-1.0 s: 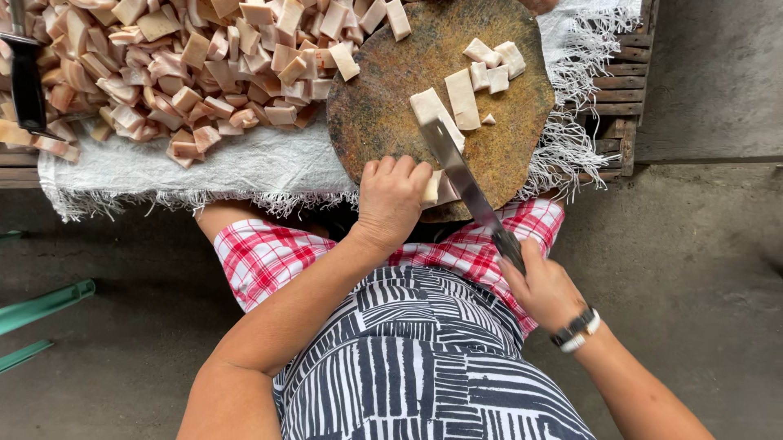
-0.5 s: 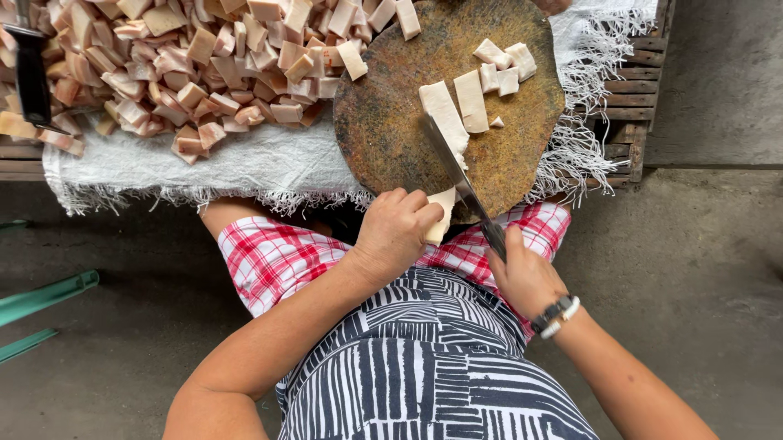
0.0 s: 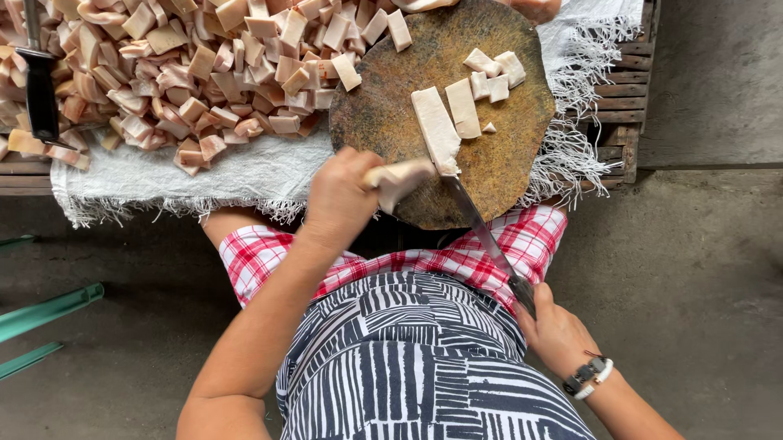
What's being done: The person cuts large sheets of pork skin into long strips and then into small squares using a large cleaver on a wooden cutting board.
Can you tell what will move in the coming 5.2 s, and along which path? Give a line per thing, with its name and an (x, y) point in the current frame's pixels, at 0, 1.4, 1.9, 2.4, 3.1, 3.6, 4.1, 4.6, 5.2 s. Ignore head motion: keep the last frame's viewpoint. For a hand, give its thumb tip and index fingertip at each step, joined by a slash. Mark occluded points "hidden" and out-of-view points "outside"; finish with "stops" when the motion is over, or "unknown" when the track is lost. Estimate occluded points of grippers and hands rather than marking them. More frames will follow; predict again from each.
black-handled cleaver: (487, 238) (436, 133) (668, 92) (440, 145) (430, 115) (468, 203) (433, 129) (476, 204) (457, 178)
pale pork skin sheet: (400, 180) (411, 148) (420, 143) (417, 153) (427, 179) (416, 169) (441, 187) (420, 168) (434, 181)
long pork skin strip: (436, 130) (438, 72) stops
short rectangular pork skin piece: (462, 109) (467, 82) stops
left hand: (382, 182)/(381, 170) (382, 129)/(378, 111) (365, 116)/(364, 98) (401, 125)/(389, 100) (415, 154)/(410, 146) (404, 140)/(395, 125) (433, 180)/(435, 169) (404, 147)/(403, 133) (431, 176)/(427, 166)
right hand: (517, 304)/(536, 294) (460, 214)/(479, 208) (547, 210)/(579, 186) (464, 216)/(485, 209) (457, 194)/(475, 191) (497, 274)/(517, 267) (467, 202)/(483, 189) (516, 275)/(535, 263) (494, 244)/(513, 235)

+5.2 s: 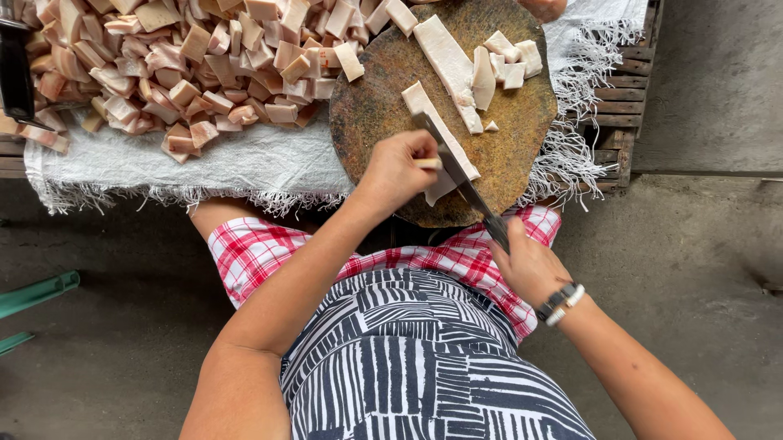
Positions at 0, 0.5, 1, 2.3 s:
black-handled cleaver: (459, 177) (472, 194) (438, 141) (477, 116)
pale pork skin sheet: (438, 180) (422, 169) (454, 205) (436, 147)
long pork skin strip: (448, 67) (448, 67) (448, 67) (473, 48)
long pork skin strip: (439, 128) (439, 128) (439, 128) (493, 103)
short rectangular pork skin piece: (483, 77) (483, 77) (483, 77) (501, 75)
left hand: (434, 174)/(431, 164) (410, 148)/(404, 140) (455, 207)/(449, 204) (435, 146)/(415, 128)
right hand: (494, 245)/(512, 236) (510, 264)/(527, 252) (479, 215)/(495, 202) (496, 194)/(513, 189)

